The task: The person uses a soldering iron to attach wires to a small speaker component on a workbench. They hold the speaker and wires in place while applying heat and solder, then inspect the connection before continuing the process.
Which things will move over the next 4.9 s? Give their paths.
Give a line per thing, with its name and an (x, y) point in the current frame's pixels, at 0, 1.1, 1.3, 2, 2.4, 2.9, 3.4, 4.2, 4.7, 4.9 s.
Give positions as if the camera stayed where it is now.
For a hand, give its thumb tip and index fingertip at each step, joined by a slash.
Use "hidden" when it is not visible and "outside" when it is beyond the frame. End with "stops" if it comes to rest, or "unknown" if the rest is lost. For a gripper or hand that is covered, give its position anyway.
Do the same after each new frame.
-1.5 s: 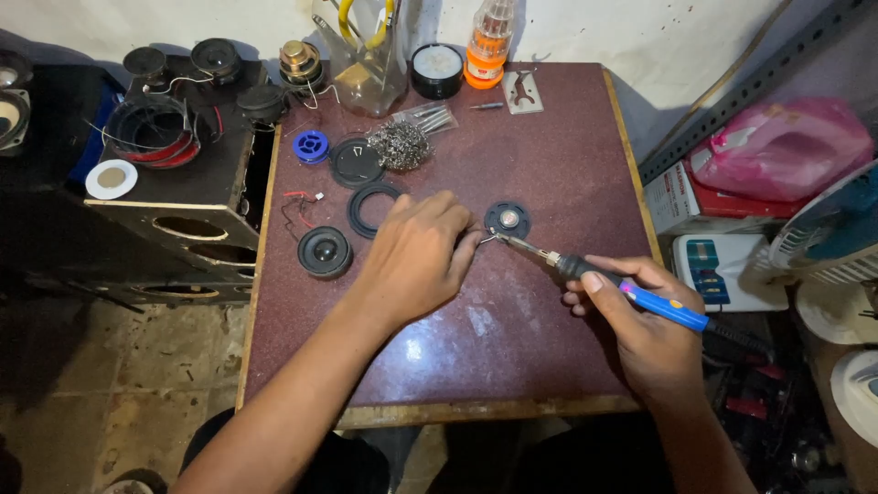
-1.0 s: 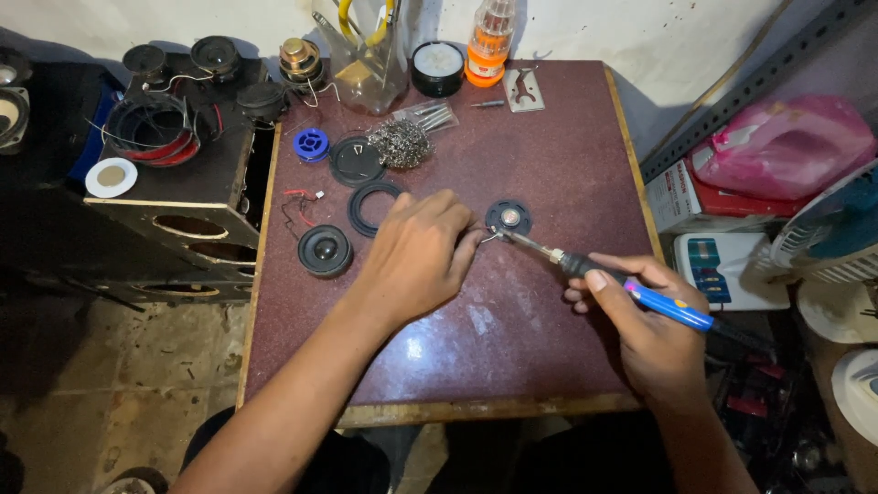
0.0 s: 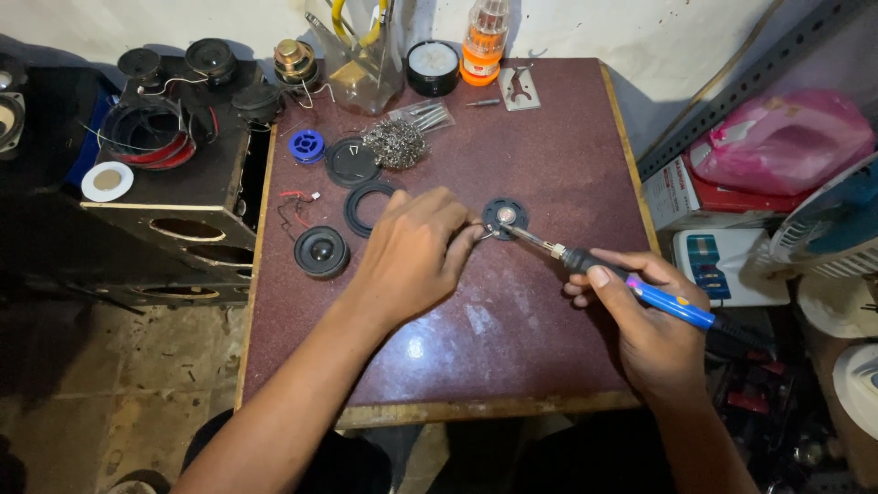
blue-handled soldering iron: (617, 276) (610, 279) (610, 280) (606, 282) (613, 279) (604, 281) (603, 282) (599, 283) (615, 275) (628, 271)
right hand: (583, 272)/(583, 252) (574, 276)/(576, 256) (574, 276)/(575, 255) (578, 280)/(581, 255) (583, 275)/(585, 251) (572, 279)/(575, 253) (576, 282)/(580, 256) (575, 284)/(582, 258) (589, 274)/(595, 248) (606, 266)/(609, 244)

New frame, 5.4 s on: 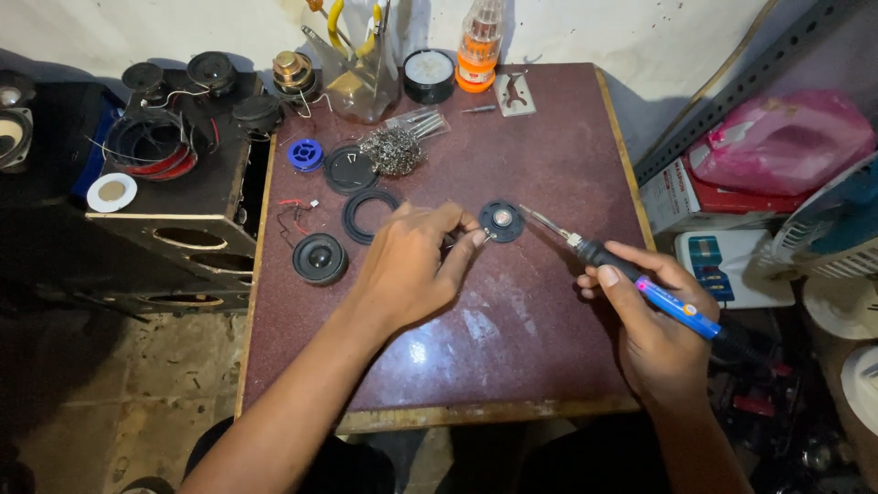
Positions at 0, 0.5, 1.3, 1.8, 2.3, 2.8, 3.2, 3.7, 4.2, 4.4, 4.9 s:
blue-handled soldering iron: (627, 273) (629, 273) (626, 273) (608, 286) (605, 284) (603, 286) stops
right hand: (603, 268)/(610, 247) (605, 266)/(610, 243) (601, 268)/(607, 245) (581, 284)/(585, 260) (579, 282)/(586, 256) (578, 279)/(585, 253) (576, 283)/(584, 256) (576, 284)/(583, 259) (571, 284)/(579, 259) stops

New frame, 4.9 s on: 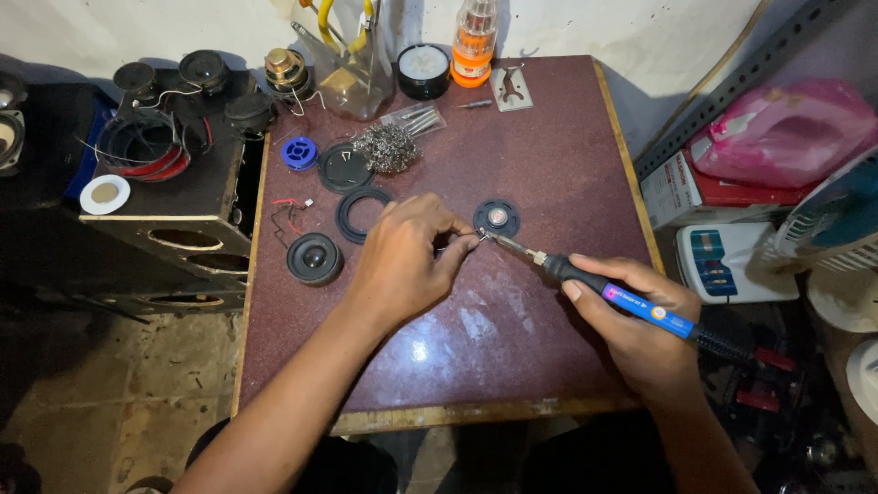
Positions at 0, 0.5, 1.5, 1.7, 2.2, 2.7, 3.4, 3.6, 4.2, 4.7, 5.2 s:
blue-handled soldering iron: (598, 285) (599, 285) (597, 285) (597, 286) (603, 282) (619, 271) (667, 239) (667, 226) (648, 230) (645, 241) (654, 239)
small flat speaker with wires: (495, 220) (495, 220) (495, 220) (495, 220) (495, 220) (495, 220) (495, 220) (495, 220) (503, 225) (579, 243) (578, 237)
short piece of solder wire: hidden hidden hidden hidden hidden (448, 219) (475, 267) (483, 281) stops
left hand: (470, 243)/(468, 242) (470, 242)/(468, 240) (470, 242)/(468, 241) (467, 242)/(467, 243) (467, 241)/(465, 238) (465, 221)/(455, 231) (493, 276)/(488, 266) (472, 225)/(463, 207) (513, 255)/(496, 206) (584, 277)/(597, 184) (554, 298)/(533, 143)
right hand: (567, 284)/(577, 258) (566, 283)/(577, 256) (567, 285)/(578, 258) (568, 285)/(578, 259) (577, 283)/(586, 257) (593, 268)/(599, 238) (660, 226)/(635, 208) (656, 214)/(634, 194) (639, 217)/(634, 190) (612, 238)/(633, 199) (614, 238)/(639, 200)

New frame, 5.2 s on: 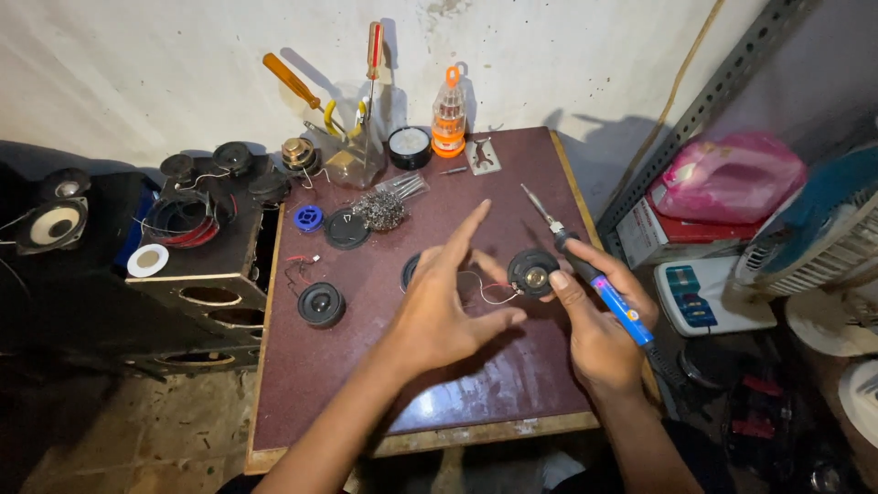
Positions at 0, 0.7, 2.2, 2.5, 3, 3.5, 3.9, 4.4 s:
blue-handled soldering iron: (590, 270) (592, 269) (589, 261) (571, 260) (563, 258) (565, 259) (602, 259) (623, 273)
small flat speaker with wires: (534, 273) (537, 270) (535, 258) (524, 263) (515, 266) (509, 266) (506, 270) (483, 266)
left hand: (515, 322)/(485, 202) (511, 320)/(495, 219) (458, 289)/(451, 278) (417, 286)/(409, 261) (432, 281)/(431, 251) (463, 282)/(473, 263) (476, 295)/(473, 283) (474, 271)/(478, 263)
right hand: (559, 271)/(575, 241) (559, 269)/(578, 238) (554, 260)/(574, 235) (541, 265)/(551, 235) (534, 269)/(543, 231) (549, 253)/(541, 230) (601, 248)/(583, 230) (623, 256)/(595, 244)

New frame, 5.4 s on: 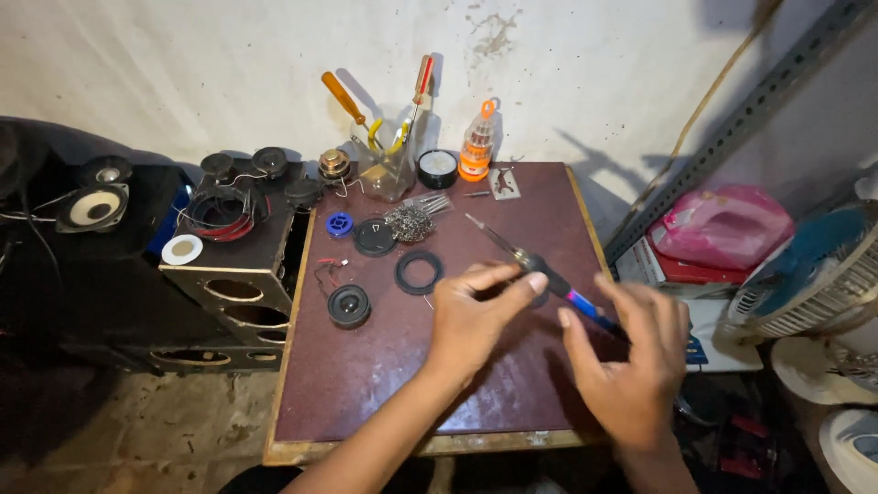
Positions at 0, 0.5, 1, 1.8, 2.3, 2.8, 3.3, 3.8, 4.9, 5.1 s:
blue-handled soldering iron: (562, 288) (590, 287) (547, 269) (558, 258) (570, 264) (585, 295) (590, 315) (582, 314) stops
left hand: (539, 279)/(532, 268) (449, 281)/(458, 261) (400, 288)/(410, 269) (477, 308)/(479, 298) (487, 310)/(495, 303) (490, 313)/(489, 302) (494, 302)/(491, 300) stops
right hand: (570, 307)/(599, 278) (571, 291)/(578, 292) (524, 288)/(530, 278) (533, 257)/(535, 248) (548, 265)/(547, 249) (563, 294)/(564, 273) (570, 314)/(572, 296) (566, 312)/(563, 297) (565, 311)/(561, 296) (567, 310)/(568, 294)

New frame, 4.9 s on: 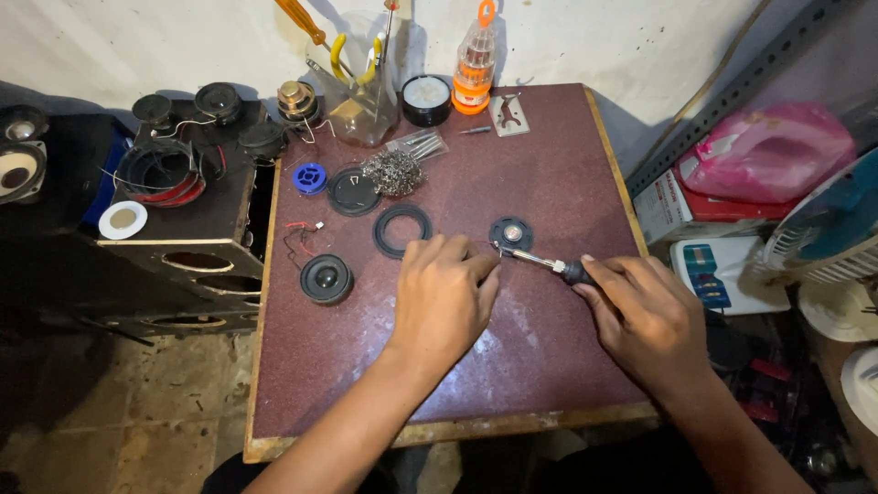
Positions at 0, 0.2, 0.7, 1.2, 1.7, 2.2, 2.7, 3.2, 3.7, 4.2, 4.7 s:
blue-handled soldering iron: (601, 281) (604, 280) (607, 277) (611, 277) (610, 278) (613, 277) (613, 277) (616, 276) (614, 276) (620, 273) (626, 250)
left hand: (494, 271)/(496, 267) (494, 270)/(495, 266) (495, 271)/(495, 267) (495, 271)/(494, 268) (497, 271)/(496, 267) (497, 271)/(495, 267) (497, 274)/(498, 267) (482, 268)/(483, 243) (486, 265)/(484, 249) (496, 275)/(495, 265) (468, 255)/(465, 244)
right hand: (583, 279)/(578, 261) (585, 277)/(587, 259) (587, 275)/(590, 256) (589, 277)/(595, 255) (588, 277)/(594, 257) (592, 274)/(598, 254) (592, 273)/(597, 254) (591, 275)/(600, 250) (591, 274)/(600, 249) (595, 271)/(605, 251) (613, 247)/(623, 228)

